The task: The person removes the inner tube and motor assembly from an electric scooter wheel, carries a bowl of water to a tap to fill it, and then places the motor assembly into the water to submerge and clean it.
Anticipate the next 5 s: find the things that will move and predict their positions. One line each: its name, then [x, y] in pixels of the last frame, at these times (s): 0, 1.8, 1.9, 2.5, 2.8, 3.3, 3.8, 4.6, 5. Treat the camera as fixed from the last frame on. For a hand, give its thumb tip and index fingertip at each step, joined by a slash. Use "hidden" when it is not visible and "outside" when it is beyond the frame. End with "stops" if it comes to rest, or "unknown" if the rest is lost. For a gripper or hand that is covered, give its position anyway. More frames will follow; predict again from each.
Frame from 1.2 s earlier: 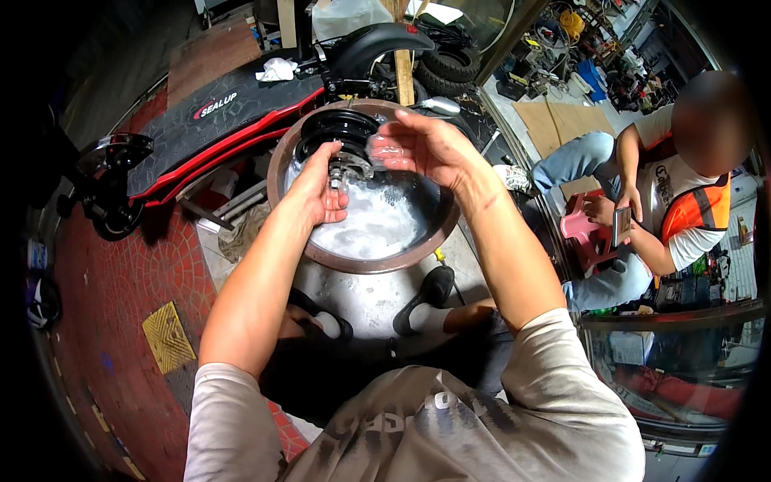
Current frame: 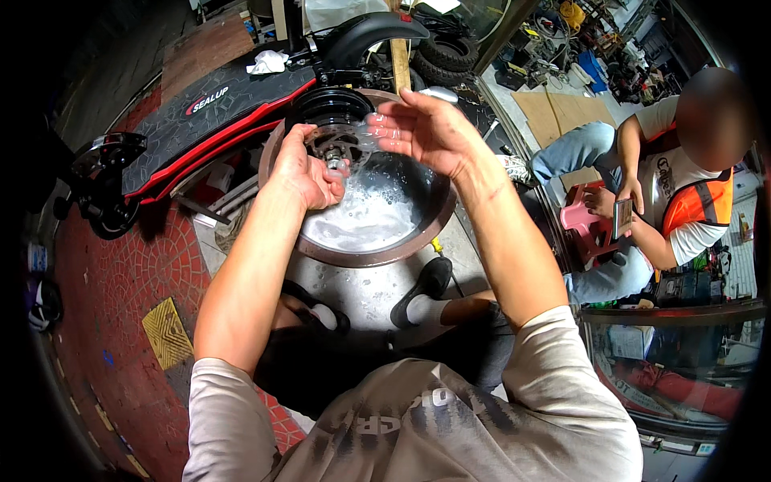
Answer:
left hand: [312, 124]/[345, 146] [304, 125]/[349, 153] [304, 125]/[348, 153] [304, 124]/[345, 149] [299, 126]/[342, 150] [291, 127]/[336, 149] [293, 128]/[339, 144] [306, 121]/[352, 149] [311, 122]/[354, 149]
right hand: [402, 94]/[388, 111] [400, 128]/[392, 139] [404, 127]/[397, 136] [334, 100]/[356, 98] [367, 122]/[372, 127] [376, 67]/[362, 80] [400, 127]/[393, 133] [400, 136]/[398, 147] [351, 119]/[347, 137]

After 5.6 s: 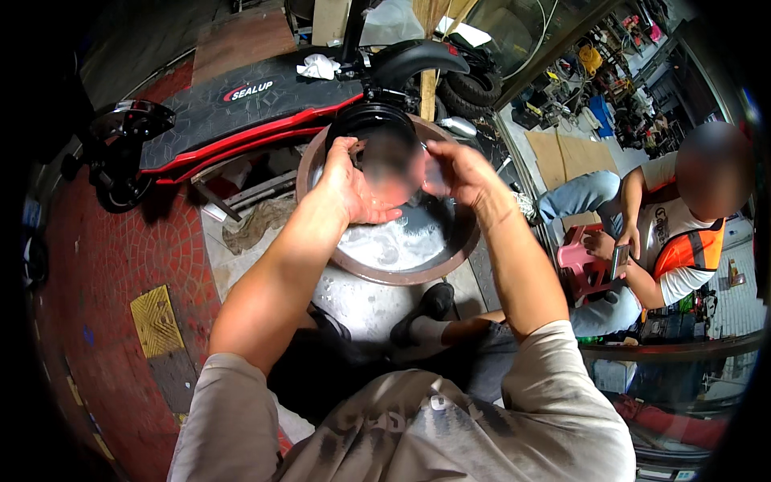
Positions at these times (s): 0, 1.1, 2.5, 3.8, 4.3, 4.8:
black hub motor with brake disc: [373, 135] [370, 125] [403, 136] [410, 112] [410, 111] [411, 130]
brown plastic basin: [390, 202] [390, 202] [390, 202] [386, 202] [385, 201] [376, 211]
left hand: [356, 136]/[394, 176] [369, 132]/[405, 169] [396, 122]/[448, 145] [325, 217]/[321, 224] [332, 247]/[330, 245] [319, 267]/[315, 251]
right hand: [429, 146]/[420, 157] [388, 112]/[381, 122] [447, 114]/[429, 127] [449, 79]/[435, 80] [448, 79]/[435, 82] [432, 93]/[434, 108]

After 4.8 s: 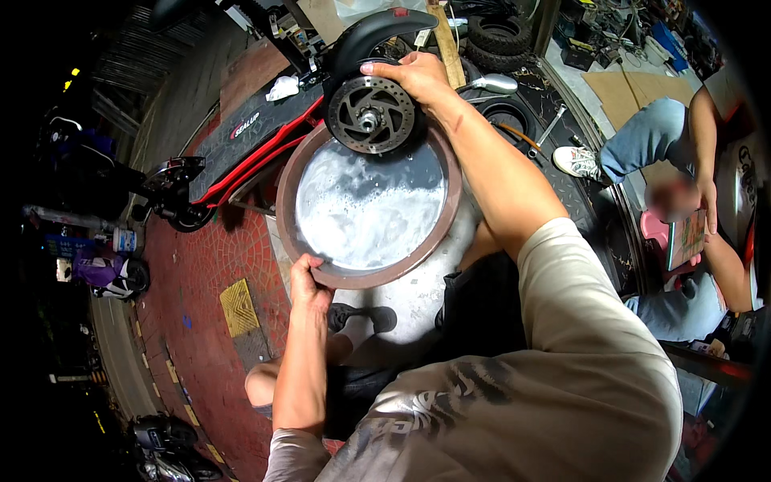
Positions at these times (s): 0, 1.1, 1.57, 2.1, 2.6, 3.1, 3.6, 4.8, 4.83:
black hub motor with brake disc: [372, 113] [364, 108] [359, 146] [357, 167] [359, 159] [359, 159] hidden hidden hidden
brown plastic basin: [369, 200] [335, 252] [301, 275] [275, 273] [278, 267] [307, 276] [243, 275] [145, 297] [147, 292]
left hand: [317, 259]/[325, 243] [297, 329]/[299, 308] [278, 358]/[279, 335] [254, 357]/[256, 337] [260, 348]/[260, 329] [283, 358]/[276, 345] [227, 381]/[233, 373] [130, 347]/[140, 348] [131, 343]/[143, 344]
right hand: [368, 72]/[394, 81] [363, 69]/[387, 73] [345, 122]/[373, 96] [346, 165]/[360, 127] [284, 196]/[293, 200] [315, 215]/[310, 208] [227, 194]/[230, 192] [123, 265]/[125, 264] [125, 261]/[127, 260]

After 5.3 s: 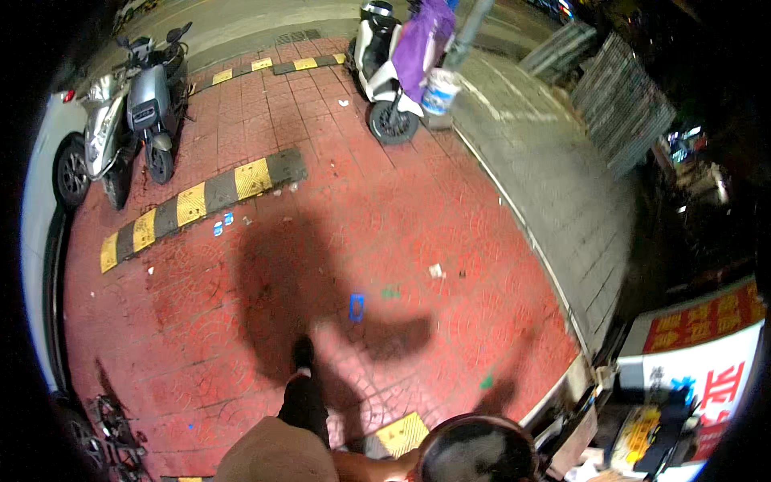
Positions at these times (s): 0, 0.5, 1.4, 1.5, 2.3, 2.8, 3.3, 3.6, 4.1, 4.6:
brown plastic basin: [478, 458] [356, 132] [434, 227] [448, 202] [536, 302] [566, 341] [591, 354] [587, 358] [571, 377] [563, 397]
left hand: [427, 430]/[429, 443] [282, 98]/[288, 108] [403, 221]/[399, 229] [427, 203]/[422, 213] [546, 231]/[539, 234] [577, 318]/[572, 319] [607, 336]/[605, 334] [605, 340]/[602, 339] [585, 364]/[583, 364] [579, 374]/[575, 373]
right hand: [527, 479]/[524, 477] [408, 133]/[414, 133] [527, 258]/[520, 263] [557, 276]/[551, 280] [536, 394]/[529, 391] [574, 403]/[568, 403] [597, 400]/[591, 401] [616, 394]/[611, 393] [617, 378]/[611, 381] [620, 373]/[615, 375]

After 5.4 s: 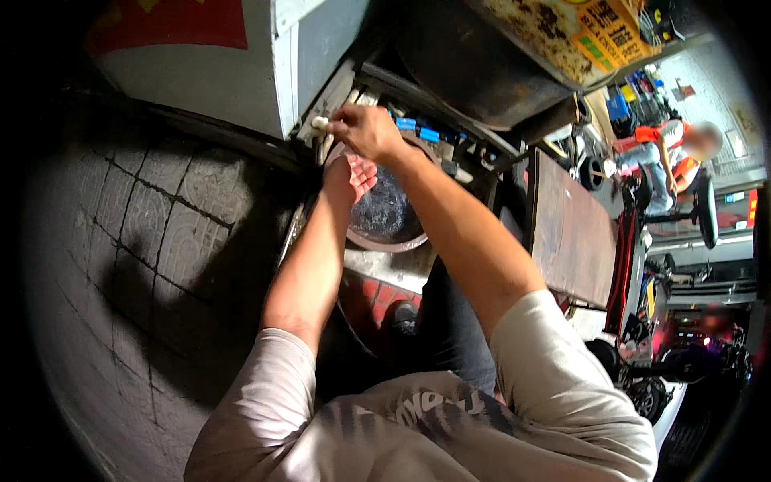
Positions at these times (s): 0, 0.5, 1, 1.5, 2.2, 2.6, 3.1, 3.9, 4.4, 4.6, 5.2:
brown plastic basin: [385, 199] [385, 199] [385, 199] [385, 199] [385, 199] [385, 199] [385, 199] [385, 199] [385, 199] [385, 199] [371, 191]
left hand: [356, 152]/[364, 156] [368, 142]/[370, 145] [333, 130]/[335, 141] [354, 144]/[350, 152] [309, 149]/[316, 153] [305, 154]/[312, 162] [328, 177]/[323, 176] [343, 113]/[330, 116] [341, 114]/[325, 115] [339, 113]/[324, 114] [334, 121]/[327, 114]
right hand: [336, 127]/[338, 121] [372, 137]/[367, 153] [354, 137]/[337, 147] [356, 143]/[338, 148] [331, 145]/[332, 153] [334, 138]/[318, 154] [323, 167]/[330, 173] [353, 157]/[357, 161] [349, 158]/[350, 162] [355, 153]/[357, 159] [426, 149]/[424, 156]

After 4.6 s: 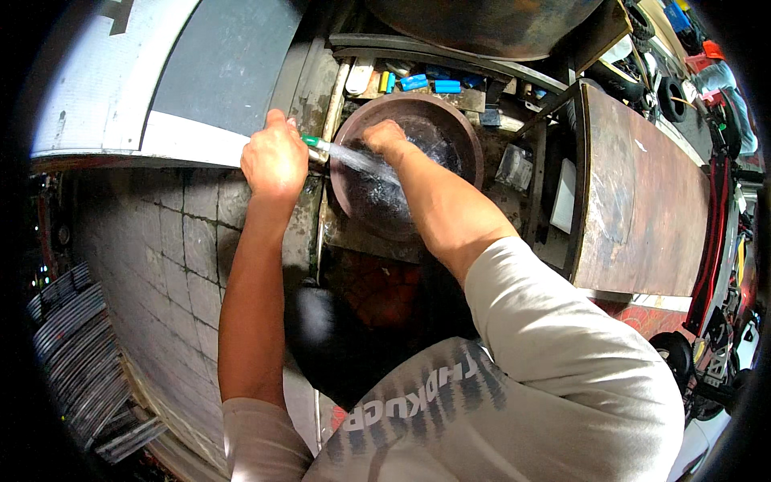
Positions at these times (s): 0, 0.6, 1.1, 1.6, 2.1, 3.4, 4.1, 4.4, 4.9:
brown plastic basin: [406, 165] [400, 167] [404, 162] [410, 158] [407, 162] [382, 249] [613, 477] outside outside
water tap handle: [279, 135] [278, 138] [279, 137] [286, 125] [283, 129] [267, 150] hidden hidden hidden
left hand: [292, 120]/[279, 129] [289, 132]/[283, 126] [277, 140]/[282, 122] [281, 130]/[291, 114] [280, 137]/[282, 131] [268, 407]/[273, 408] [286, 451]/[288, 456] outside [558, 466]/[556, 467]
right hand: [366, 133]/[375, 136] [451, 104]/[453, 111] [453, 184]/[447, 191] [445, 194]/[439, 200] [440, 200]/[432, 204] [444, 313]/[441, 319] outside outside outside

